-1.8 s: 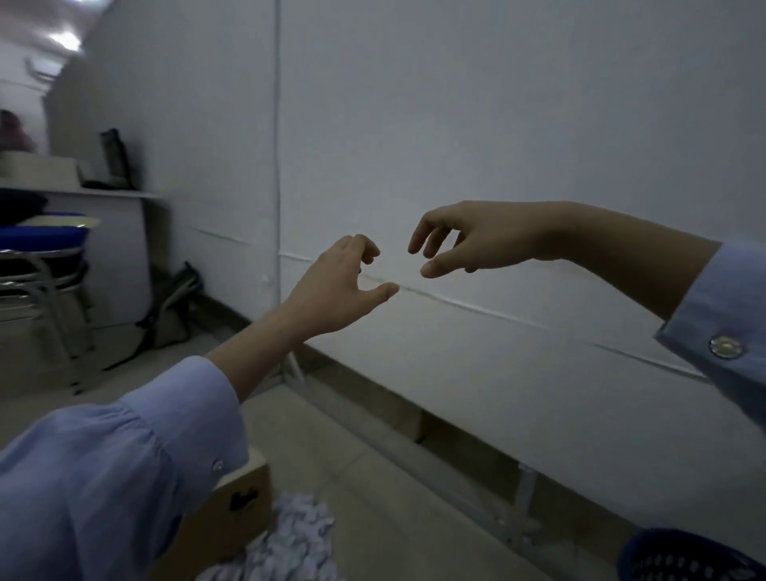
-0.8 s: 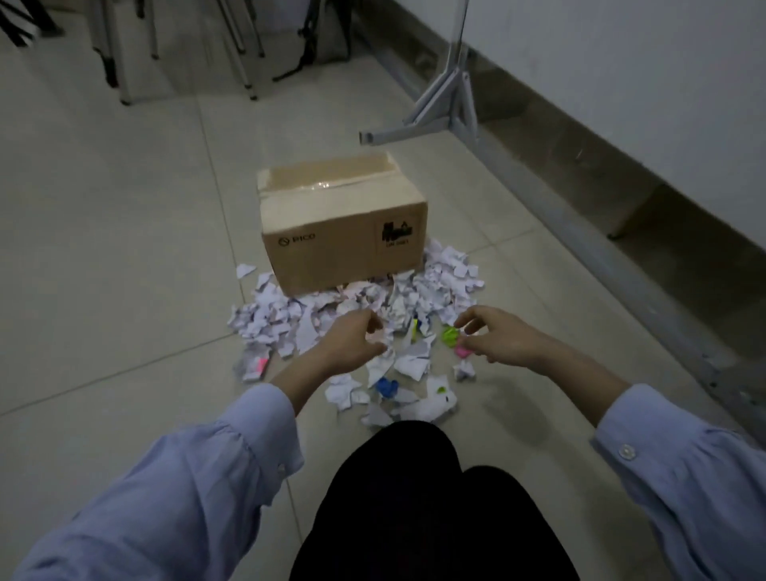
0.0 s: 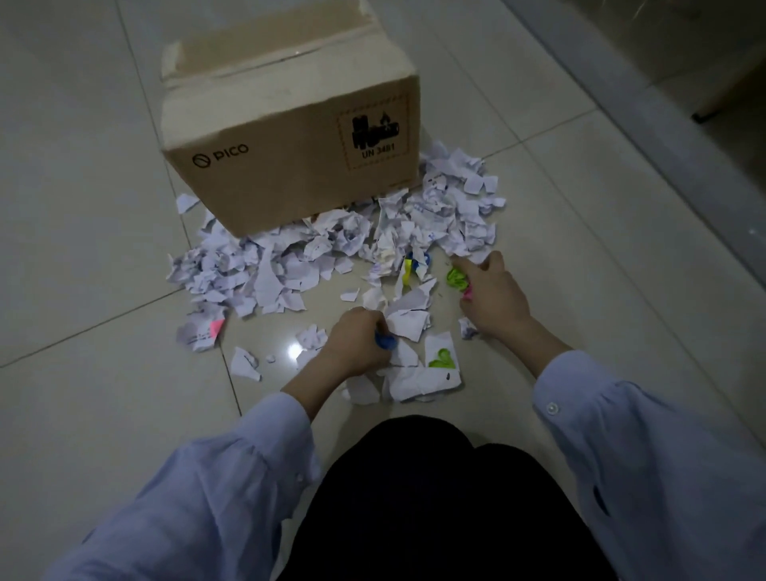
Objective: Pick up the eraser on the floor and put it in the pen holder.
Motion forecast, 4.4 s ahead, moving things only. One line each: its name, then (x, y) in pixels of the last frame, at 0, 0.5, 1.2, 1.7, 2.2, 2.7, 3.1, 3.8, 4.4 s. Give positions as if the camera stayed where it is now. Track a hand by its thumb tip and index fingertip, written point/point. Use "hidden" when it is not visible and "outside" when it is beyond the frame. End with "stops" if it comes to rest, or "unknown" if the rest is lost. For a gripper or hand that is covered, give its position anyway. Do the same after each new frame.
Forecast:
pink eraser: (468, 294) hidden hidden (458, 284) hidden hidden hidden hidden (579, 162)
yellow eraser: (407, 272) (407, 272) (410, 270) (369, 258) (348, 268) hidden hidden (397, 299) (403, 184)
green eraser: (456, 279) (456, 279) (448, 292) (467, 254) (445, 249) (442, 248) (448, 245) (478, 195) (699, 6)
green eraser: (442, 359) (442, 359) (442, 359) (442, 359) (442, 359) (445, 355) (440, 352) (409, 305) (426, 172)
blue eraser: (423, 259) (423, 259) (423, 259) (423, 259) (423, 259) (423, 259) (423, 256) (454, 180) outside
left hand: (390, 347)/(382, 332) (395, 263)/(391, 275) (402, 274)/(397, 263) (367, 259)/(365, 232) (345, 269)/(363, 268) (457, 362)/(422, 350) (439, 354)/(421, 349) (414, 314)/(401, 302) (421, 150)/(448, 169)
right hand: (471, 294)/(457, 256) (474, 279)/(470, 278) (433, 306)/(449, 293) (450, 263)/(441, 256) (435, 256)/(432, 257) (424, 262)/(432, 267) (436, 260)/(448, 270) (456, 212)/(465, 209) (572, 115)/(558, 99)

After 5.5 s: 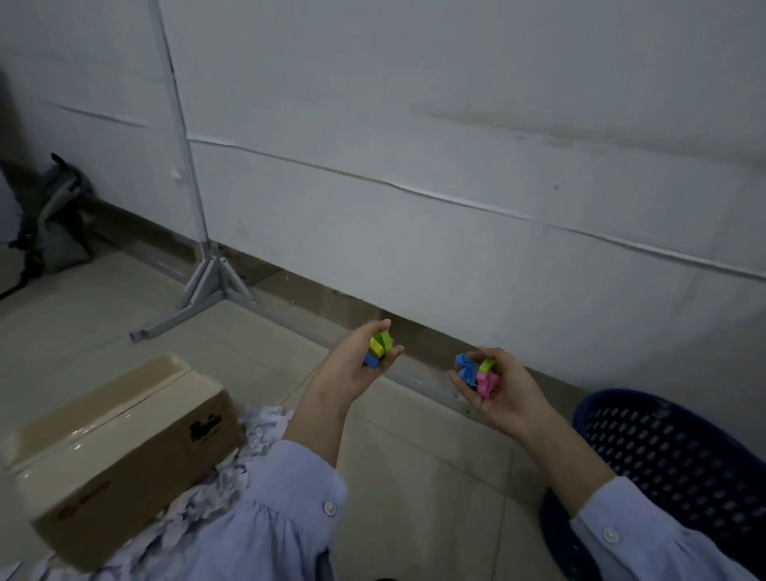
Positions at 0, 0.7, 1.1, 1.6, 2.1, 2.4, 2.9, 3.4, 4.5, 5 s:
pink eraser: (487, 383) (692, 387) outside hidden hidden hidden hidden hidden hidden hidden
blue eraser: (371, 359) (558, 307) outside hidden hidden hidden hidden hidden hidden hidden
yellow eraser: (376, 347) (567, 295) outside hidden hidden hidden hidden hidden hidden hidden
green eraser: (486, 365) (689, 364) outside hidden hidden hidden hidden hidden hidden hidden
green eraser: (385, 340) (585, 290) outside hidden hidden hidden hidden hidden hidden hidden
blue eraser: (467, 369) (716, 368) outside hidden hidden hidden hidden hidden hidden hidden
left hand: (392, 322)/(392, 332) (600, 271)/(597, 279) outside unknown
right hand: (474, 349)/(469, 359) (678, 357)/(664, 348) outside unknown

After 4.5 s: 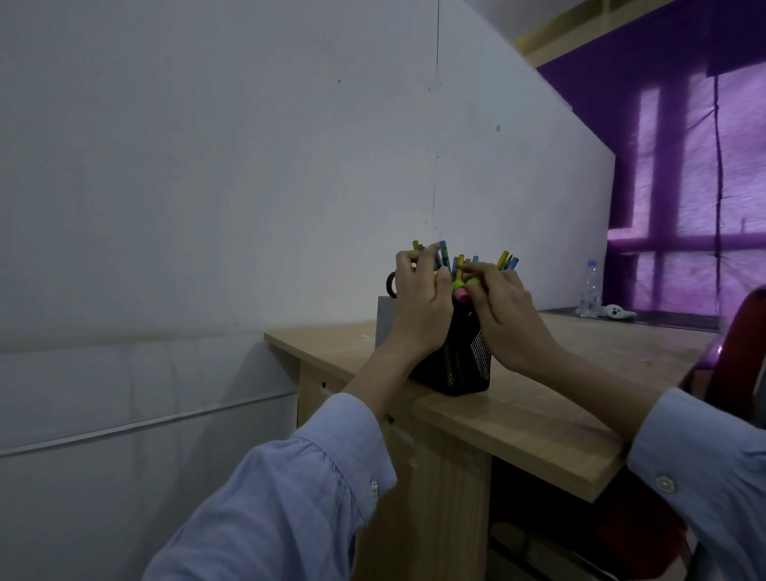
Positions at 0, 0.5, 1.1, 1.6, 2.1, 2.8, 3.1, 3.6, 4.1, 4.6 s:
blue eraser: hidden hidden hidden hidden hidden (432, 284) (439, 290) (451, 301) hidden hidden
yellow eraser: hidden (430, 274) (434, 276) (448, 294) (458, 294) (460, 299) hidden hidden hidden hidden
left hand: (439, 263)/(441, 248) (433, 272)/(434, 257) (441, 274)/(441, 272) (462, 280)/(456, 299) (450, 274)/(455, 270) (452, 278)/(447, 268) (456, 277)/(457, 287) (467, 305)/(451, 299) (466, 307)/(452, 308) (446, 327)/(434, 294)
right hand: (471, 282)/(461, 270) (472, 290)/(457, 289) (477, 305)/(466, 299) (485, 301)/(477, 285) (472, 303)/(462, 290) (474, 320)/(471, 297) (475, 321)/(477, 298) (473, 324)/(469, 305) (474, 325)/(474, 307) (465, 330)/(462, 286)

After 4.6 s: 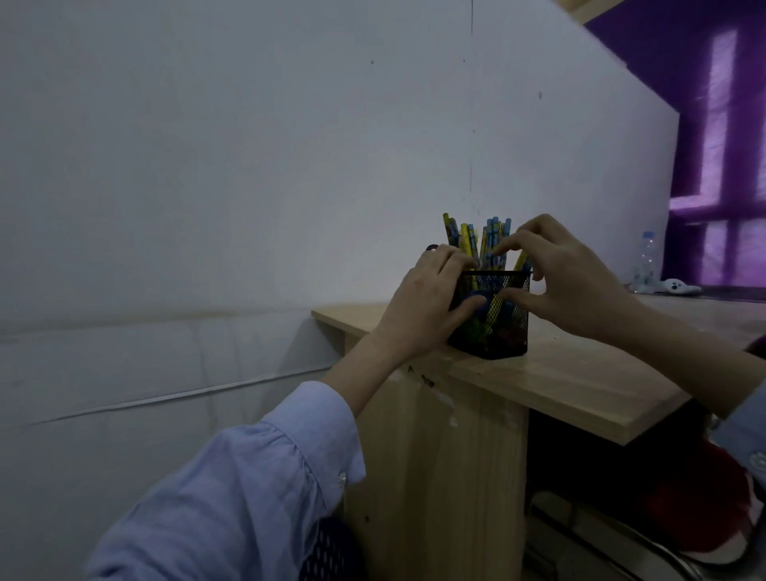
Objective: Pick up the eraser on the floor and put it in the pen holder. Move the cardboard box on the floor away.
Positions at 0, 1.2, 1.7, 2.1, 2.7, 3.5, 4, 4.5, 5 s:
left hand: (481, 294)/(470, 263) outside unknown
right hand: (501, 297)/(497, 254) outside outside unknown

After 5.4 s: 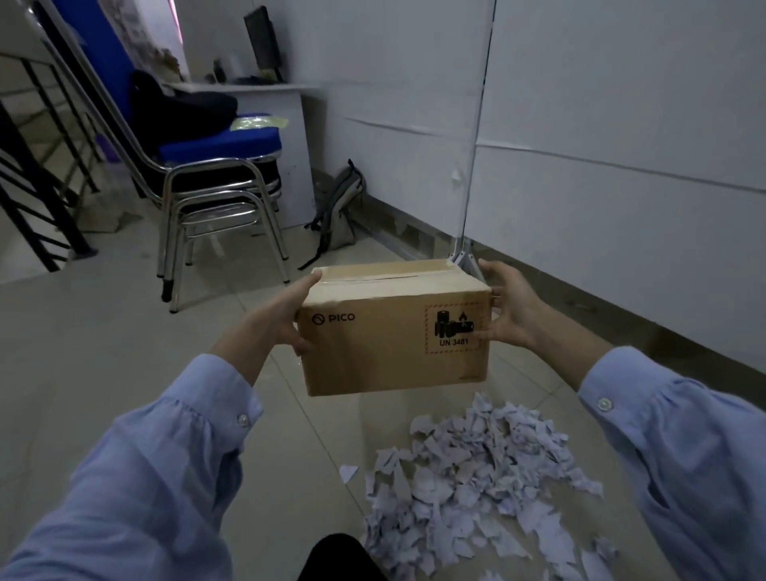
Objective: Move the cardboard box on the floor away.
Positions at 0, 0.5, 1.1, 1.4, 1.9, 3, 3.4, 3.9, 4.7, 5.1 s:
cardboard box: (395, 328) (398, 314) (398, 299) (385, 269) (372, 259) (388, 271) (401, 266) stops
left hand: (324, 272)/(314, 296) (327, 258)/(323, 288) (344, 251)/(343, 280) (336, 231)/(340, 256) (330, 261)/(341, 263) (364, 277)/(361, 283) (384, 273)/(374, 273) (386, 275)/(373, 275) (354, 310)/(339, 288) (372, 334)/(358, 313)
right hand: (474, 267)/(465, 283) (470, 250)/(465, 268) (453, 241)/(448, 256) (430, 224)/(425, 236) (416, 237)/(415, 242) (410, 264)/(417, 258) (412, 261)/(421, 257) (393, 275)/(391, 269) (372, 286)/(370, 271) (385, 316)/(386, 301)

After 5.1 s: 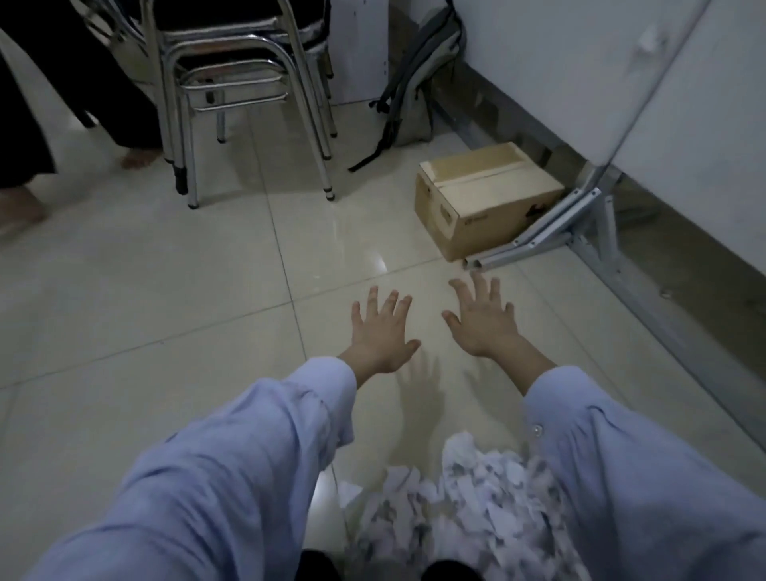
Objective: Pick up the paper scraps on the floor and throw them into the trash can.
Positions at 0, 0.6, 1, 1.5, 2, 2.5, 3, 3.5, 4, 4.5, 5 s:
bunch of white paper scraps: (473, 509) (473, 509) (473, 509) (473, 509) (473, 509) (473, 509) (473, 509) (508, 518) (505, 530) (511, 543) (537, 551)
left hand: (419, 339)/(405, 294) (461, 525)/(439, 492) outside/(457, 575) outside/(415, 555) outside/(346, 560) outside outside/(341, 575) outside/(412, 516) outside/(489, 518) outside/(513, 543) outside
right hand: (447, 311)/(454, 280) outside/(669, 519) outside outside outside outside outside outside/(675, 555) outside/(564, 538) (538, 578)/(542, 551) outside/(578, 573)

